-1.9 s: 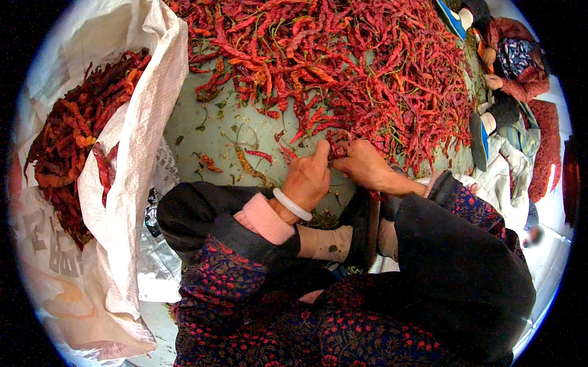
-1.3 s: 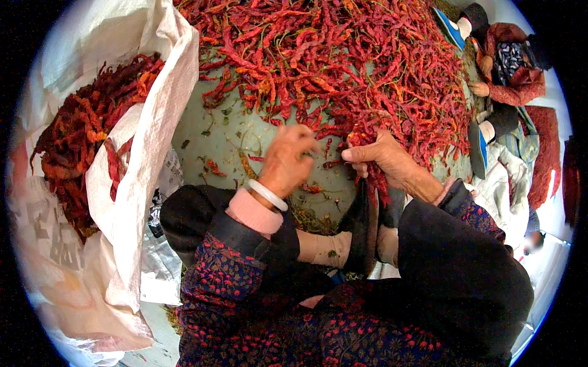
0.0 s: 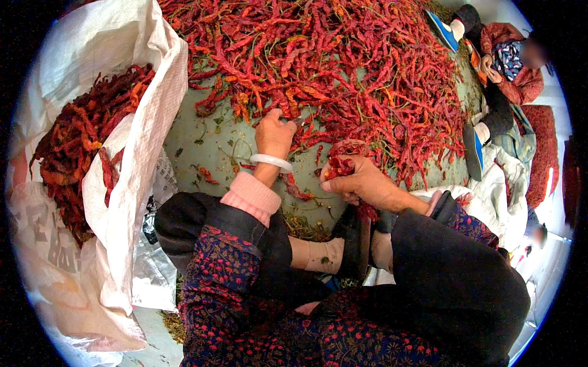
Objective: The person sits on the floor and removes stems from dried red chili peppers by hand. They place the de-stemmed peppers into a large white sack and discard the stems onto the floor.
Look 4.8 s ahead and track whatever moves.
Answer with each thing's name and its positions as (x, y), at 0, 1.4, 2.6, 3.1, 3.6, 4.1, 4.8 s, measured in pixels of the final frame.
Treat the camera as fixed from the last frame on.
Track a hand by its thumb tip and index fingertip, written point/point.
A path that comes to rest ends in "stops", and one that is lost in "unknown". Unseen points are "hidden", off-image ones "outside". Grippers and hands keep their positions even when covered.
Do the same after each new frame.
bunch of dried red chili peppers: (349, 176) (369, 150) (363, 171) (357, 175) (357, 174) (345, 175) (364, 169)
plump dried red chili pepper: hidden (316, 106) (352, 146) (346, 139) (315, 105) hidden hidden
left hand: (289, 121)/(280, 116) (310, 143)/(321, 132) (316, 165)/(331, 155) (319, 161)/(325, 151) (299, 134)/(297, 132) (323, 176)/(324, 170) (327, 176)/(334, 175)
right hand: (326, 187)/(324, 178) (365, 119)/(360, 112) (342, 163)/(340, 162) (336, 158)/(335, 155) (339, 172)/(333, 165) (344, 183)/(346, 167) (347, 175)/(347, 170)

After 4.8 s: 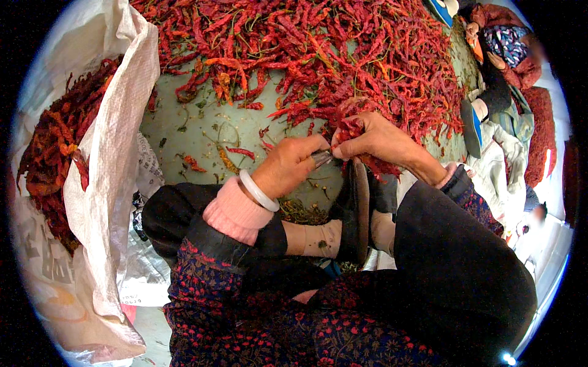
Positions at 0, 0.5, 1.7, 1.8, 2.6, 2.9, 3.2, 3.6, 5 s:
bunch of dried red chili peppers: (360, 147) (349, 152) (356, 163) (355, 163) (363, 163) (371, 150) (388, 106) (336, 132) (330, 171)
long dried red chili pepper: hidden hidden hidden hidden (316, 118) (325, 107) (326, 105) hidden hidden
left hand: (320, 156)/(327, 154) (311, 155)/(315, 149) (296, 147)/(299, 141) (296, 146)/(299, 140) (288, 132)/(294, 124) (278, 119)/(289, 111) (286, 134)/(300, 121) (295, 141)/(313, 125) (274, 126)/(270, 124)
right hand: (342, 154)/(342, 148) (327, 152)/(333, 151) (337, 173)/(337, 163) (337, 174)/(336, 163) (345, 166)/(347, 158) (351, 151)/(353, 141) (357, 120)/(361, 105) (325, 144)/(320, 125) (315, 179)/(319, 179)

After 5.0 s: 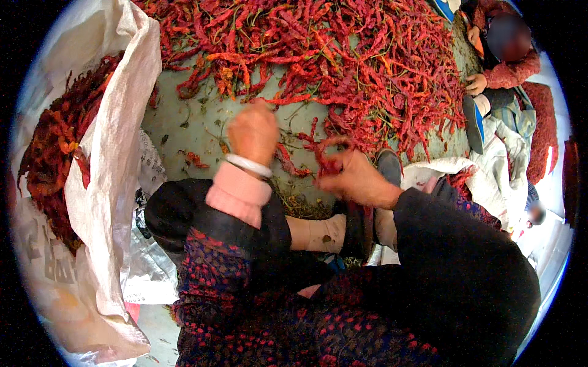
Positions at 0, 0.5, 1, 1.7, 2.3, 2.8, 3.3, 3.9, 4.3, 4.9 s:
bunch of dried red chili peppers: (333, 165) (389, 163) (383, 164) (377, 143) (390, 153) (400, 141) (380, 153) (375, 155) (369, 155) (360, 151)
left hand: (275, 122)/(272, 119) (321, 122)/(330, 116) (322, 121)/(332, 113) (321, 140)/(341, 124) (314, 135)/(336, 122) (309, 130)/(327, 114) (320, 134)/(339, 119) (332, 150)/(341, 141) (331, 150)/(338, 142) (300, 114)/(302, 112)
right hand: (318, 173)/(322, 173) (372, 159)/(369, 147) (367, 169)/(362, 158) (371, 114)/(355, 107) (374, 131)/(367, 131) (391, 108)/(379, 112) (362, 139)/(358, 140) (357, 142)/(352, 141) (352, 142)/(349, 141) (341, 163)/(337, 146)

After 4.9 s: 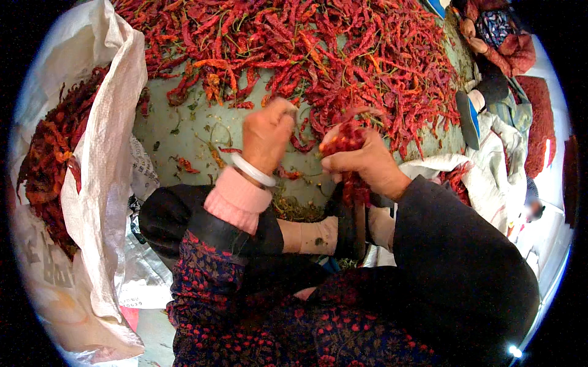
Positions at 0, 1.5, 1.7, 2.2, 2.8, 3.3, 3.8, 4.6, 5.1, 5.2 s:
bunch of dried red chili peppers: (349, 151) (399, 78) (364, 93) (350, 125) (346, 129) (346, 154) (348, 166) (341, 129) (351, 82) (356, 81)
left hand: (289, 116)/(292, 114) (281, 119)/(298, 97) (288, 118)/(313, 95) (302, 135)/(310, 123) (306, 144)/(309, 137) (308, 139)/(309, 136) (265, 92)/(265, 94) (283, 125)/(292, 119) (279, 118)/(293, 99) (282, 116)/(296, 94)
right hand: (330, 164)/(326, 147) (380, 63)/(374, 61) (345, 108)/(343, 100) (330, 129)/(326, 112) (331, 135)/(331, 130) (325, 134)/(329, 138) (330, 171)/(328, 163) (330, 116)/(327, 106) (339, 92)/(335, 71) (341, 96)/(338, 77)

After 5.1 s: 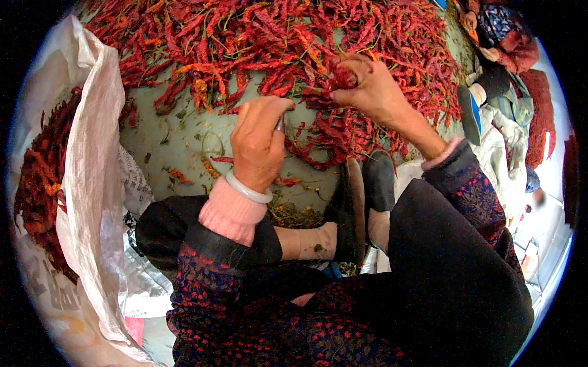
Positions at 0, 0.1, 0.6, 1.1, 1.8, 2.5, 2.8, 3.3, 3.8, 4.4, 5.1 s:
bunch of dried red chili peppers: (349, 83) (355, 82) (356, 116) (352, 156) (332, 170) (417, 130) (367, 144) (376, 97) (434, 92) (357, 123) (363, 118)
left hand: (272, 125)/(286, 105) (274, 124)/(289, 100) (303, 142)/(317, 128) (311, 158)/(323, 147) (283, 107)/(289, 105) (299, 179)/(319, 174) (303, 173)/(327, 166) (293, 148)/(310, 134) (285, 142)/(305, 115) (313, 144)/(322, 116) (292, 129)/(300, 121)
right hand: (336, 93)/(331, 70) (339, 99)/(335, 77) (342, 129)/(339, 109) (344, 163)/(346, 147) (322, 179)/(319, 166) (402, 133)/(397, 121) (349, 155)/(343, 138) (354, 106)/(352, 96) (414, 102)/(409, 83) (333, 142)/(326, 124) (340, 121)/(338, 105)

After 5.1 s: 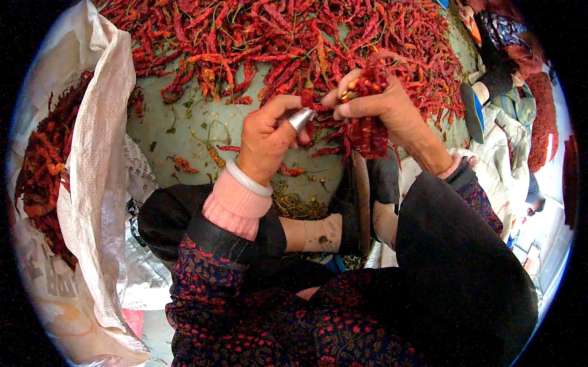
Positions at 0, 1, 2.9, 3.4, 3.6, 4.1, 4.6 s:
bunch of dried red chili peppers: (367, 106) (357, 132) (383, 109) (368, 100) (356, 101) (361, 127) (361, 132)
left hand: (298, 117)/(307, 109) (306, 132)/(325, 115) (295, 146)/(312, 137) (298, 143)/(310, 135) (301, 143)/(311, 135) (311, 132)/(320, 119) (325, 145)/(327, 134)
right hand: (346, 108)/(343, 93) (339, 137)/(332, 116) (360, 96)/(362, 87) (346, 89)/(354, 86) (341, 98)/(349, 88) (335, 119)/(342, 105) (333, 134)/(339, 118)

